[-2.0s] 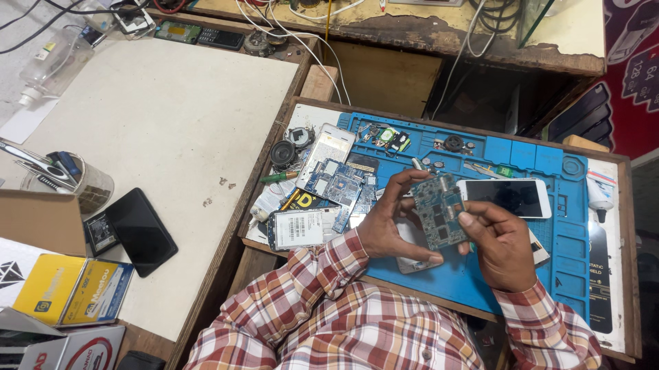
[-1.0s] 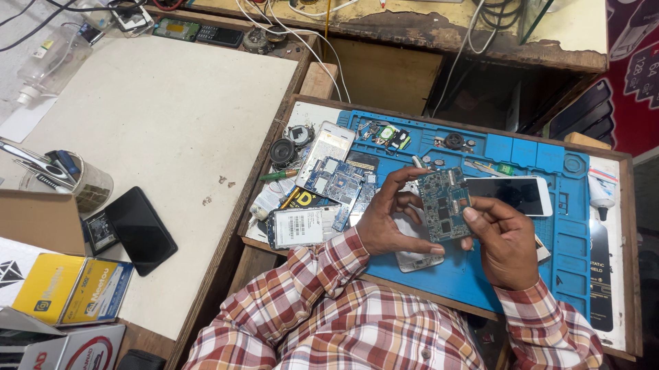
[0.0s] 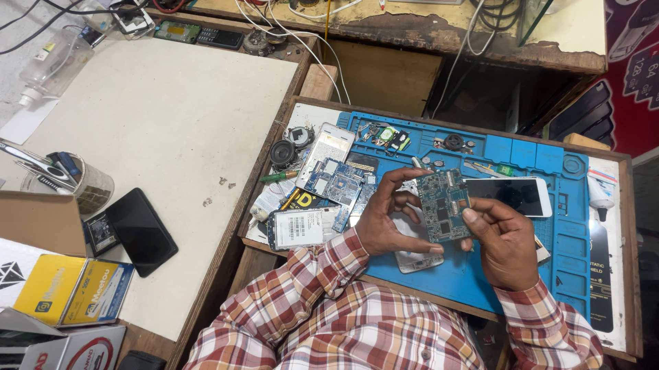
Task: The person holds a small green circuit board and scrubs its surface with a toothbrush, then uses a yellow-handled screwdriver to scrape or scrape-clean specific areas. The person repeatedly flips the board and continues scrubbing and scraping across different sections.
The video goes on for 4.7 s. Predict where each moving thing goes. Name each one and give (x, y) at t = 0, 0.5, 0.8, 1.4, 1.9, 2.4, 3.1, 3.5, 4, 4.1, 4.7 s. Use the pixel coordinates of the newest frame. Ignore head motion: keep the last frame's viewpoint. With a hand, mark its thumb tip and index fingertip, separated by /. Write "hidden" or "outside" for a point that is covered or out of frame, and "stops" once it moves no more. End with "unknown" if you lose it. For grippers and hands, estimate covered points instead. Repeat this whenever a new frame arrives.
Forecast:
left hand: (432, 252)/(419, 172) (433, 252)/(418, 173) (433, 251)/(414, 178) (435, 254)/(422, 172) (434, 257)/(424, 173) (434, 256)/(423, 175) (426, 220)/(419, 170) (411, 191)/(414, 172) (411, 190)/(414, 174) (411, 190)/(414, 174) (418, 199)/(419, 172)

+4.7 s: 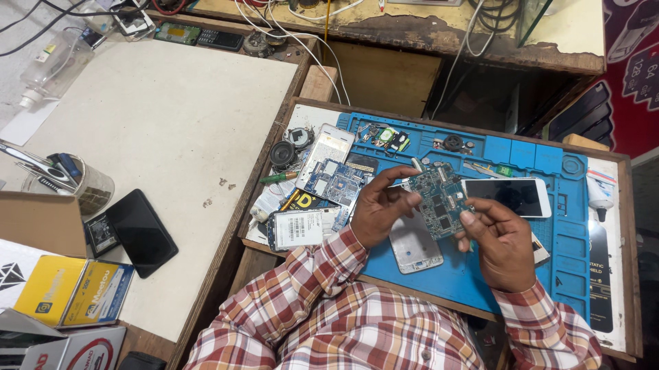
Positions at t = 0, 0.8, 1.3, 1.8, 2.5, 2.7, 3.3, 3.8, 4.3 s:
small green circuit board: (440, 200) (433, 205) (431, 206) (428, 206) (449, 202) (452, 197) (438, 208) (402, 168) (389, 164)
left hand: (418, 200)/(419, 173) (434, 250)/(411, 173) (435, 254)/(419, 171) (433, 253)/(417, 173) (432, 243)/(419, 181) (433, 226)/(420, 182) (434, 238)/(429, 178) (411, 194)/(383, 147) (399, 188)/(362, 141)
right hand: (467, 217)/(459, 203) (459, 222)/(455, 208) (457, 224)/(453, 209) (455, 225)/(451, 211) (479, 209)/(482, 184) (490, 196)/(492, 176) (455, 224)/(466, 187) (432, 234)/(436, 214) (442, 231)/(451, 219)

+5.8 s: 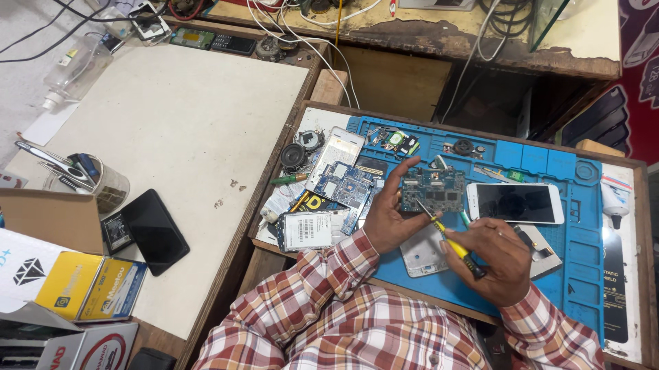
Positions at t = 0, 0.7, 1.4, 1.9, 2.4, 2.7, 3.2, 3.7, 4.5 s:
yellow-handled screwdriver: (451, 239) (461, 235) (458, 235) (462, 231) (464, 233) (457, 241) (456, 240) (455, 235) (451, 240)
right hand: (445, 248)/(448, 234) (452, 242)/(456, 224) (449, 240)/(453, 224) (454, 237)/(458, 220) (456, 237)/(458, 223) (449, 243)/(448, 229) (448, 244)/(447, 229) (445, 241)/(446, 226) (446, 246)/(447, 232)

